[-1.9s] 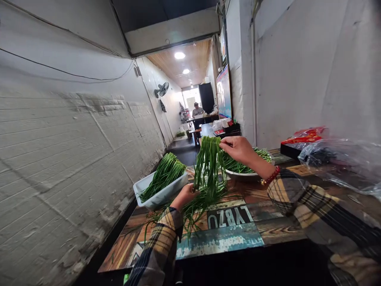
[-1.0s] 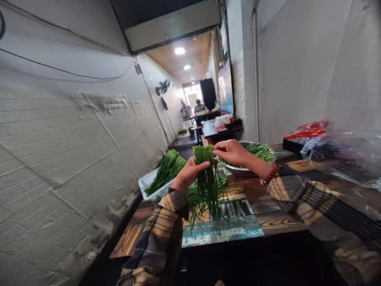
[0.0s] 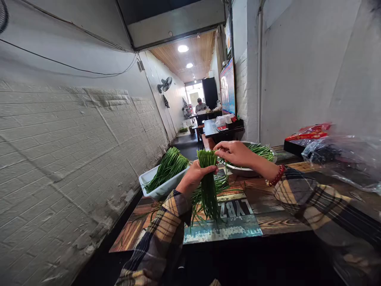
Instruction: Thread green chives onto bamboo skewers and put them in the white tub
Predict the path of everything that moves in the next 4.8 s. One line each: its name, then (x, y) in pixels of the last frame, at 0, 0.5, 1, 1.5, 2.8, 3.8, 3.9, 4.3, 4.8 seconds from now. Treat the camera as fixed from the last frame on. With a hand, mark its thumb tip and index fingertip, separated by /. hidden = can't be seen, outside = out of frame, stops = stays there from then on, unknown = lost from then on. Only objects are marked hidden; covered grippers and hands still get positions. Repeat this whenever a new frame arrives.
bamboo skewer threaded with green chives: (209, 181) (211, 188) (211, 193) (212, 171) (207, 199) (211, 195) (213, 195) (211, 194) (206, 197)
left hand: (217, 167)/(218, 166) (226, 176)/(223, 176) (228, 182)/(225, 183) (215, 189)/(211, 185) (205, 170)/(203, 182) (202, 171)/(203, 183) (203, 172)/(204, 184) (207, 175)/(213, 173) (214, 182)/(217, 180)
right hand: (215, 154)/(214, 154) (204, 160)/(207, 158) (204, 163)/(206, 162) (218, 136)/(220, 140) (200, 165)/(203, 168) (217, 167)/(220, 171) (217, 167)/(220, 171) (218, 168)/(221, 173) (211, 171)/(211, 169)

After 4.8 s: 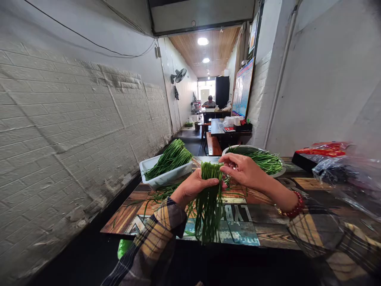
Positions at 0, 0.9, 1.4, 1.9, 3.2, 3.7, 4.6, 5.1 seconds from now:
bamboo skewer threaded with green chives: (210, 195) (207, 194) (213, 201) (216, 200) (218, 197) (222, 196) stops
left hand: (222, 181)/(224, 180) (203, 196)/(205, 187) (203, 179)/(202, 176) (198, 176)/(200, 176) (214, 174)/(212, 176) (225, 179)/(225, 181) (225, 183)/(226, 185) (225, 183)/(227, 185)
right hand: (220, 169)/(219, 167) (226, 178)/(226, 182) (229, 186)/(229, 191) (228, 186)/(228, 191) (228, 185)/(227, 189) stops

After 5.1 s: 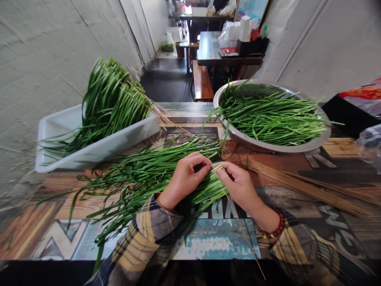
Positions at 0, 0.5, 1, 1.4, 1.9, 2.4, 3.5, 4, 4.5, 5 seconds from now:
bamboo skewer threaded with green chives: (205, 191) (205, 193) (205, 193) (205, 193) (205, 193) (205, 193) (206, 194) (206, 194) (168, 202) hidden
left hand: (209, 166)/(213, 170) (210, 166)/(213, 171) (210, 167)/(214, 172) (209, 167)/(212, 171) (208, 168)/(211, 173) (210, 169)/(212, 174) (216, 171)/(212, 181) (216, 171)/(207, 182) (183, 159)/(173, 174) unknown
right hand: (217, 171)/(212, 169) (217, 171)/(213, 171) (217, 171)/(213, 173) (217, 172)/(214, 164) (217, 171)/(215, 166) (217, 171)/(216, 168) (221, 168)/(213, 168) (220, 167)/(212, 165) (238, 195)/(226, 176) unknown

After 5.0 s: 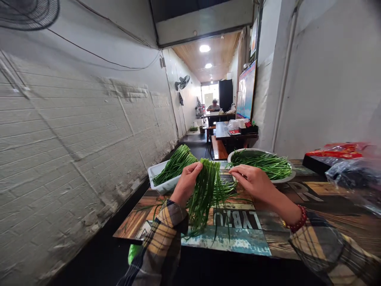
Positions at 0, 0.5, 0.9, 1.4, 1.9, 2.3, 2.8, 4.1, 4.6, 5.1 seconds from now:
bamboo skewer threaded with green chives: (206, 189) (201, 185) (198, 176) (154, 145) (160, 147) (153, 154) (177, 164) (179, 161) stops
left hand: (203, 164)/(204, 173) (188, 176)/(190, 163) (163, 200)/(166, 191) (178, 213)/(180, 209) (154, 196)/(155, 189) (181, 212)/(183, 207) (185, 214)/(186, 209) (184, 178)/(185, 176) (178, 175)/(178, 177) (171, 163)/(171, 162)
right hand: (234, 173)/(229, 175) (224, 163)/(221, 167) (217, 151)/(217, 153) (168, 137)/(173, 140) (165, 141)/(170, 144) (168, 147)/(171, 151) (189, 158)/(192, 163) (224, 200)/(221, 202) (224, 202)/(221, 205) (223, 201)/(220, 205)

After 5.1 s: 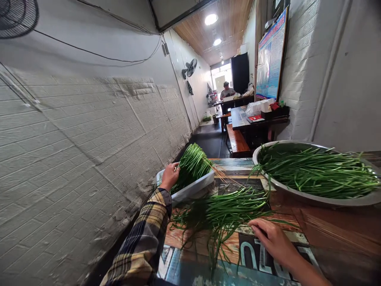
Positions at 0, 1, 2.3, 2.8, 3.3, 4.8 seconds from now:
left hand: (179, 168)/(179, 166) (180, 166)/(177, 161) (252, 267)/(253, 256) (245, 266)/(247, 255) (245, 253)/(246, 245) (225, 239)/(224, 252)
right hand: (252, 226)/(248, 230) (253, 225)/(248, 228) (364, 247)/(359, 221) (360, 267)/(356, 251) (344, 254)/(357, 255) (367, 240)/(372, 245)

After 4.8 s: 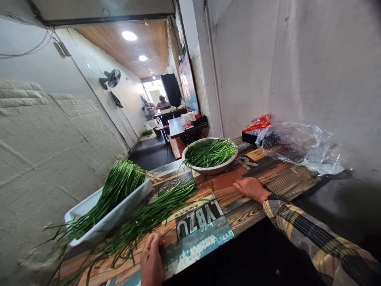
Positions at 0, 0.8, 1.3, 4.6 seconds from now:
bare bamboo skewer: hidden (178, 229) (182, 206) hidden
left hand: (159, 234)/(161, 246) (169, 232)/(169, 241) (180, 202)/(177, 202) (217, 147)/(216, 144)
right hand: (235, 184)/(239, 185) (194, 217)/(192, 216) (191, 207)/(190, 214) (191, 198)/(191, 203)

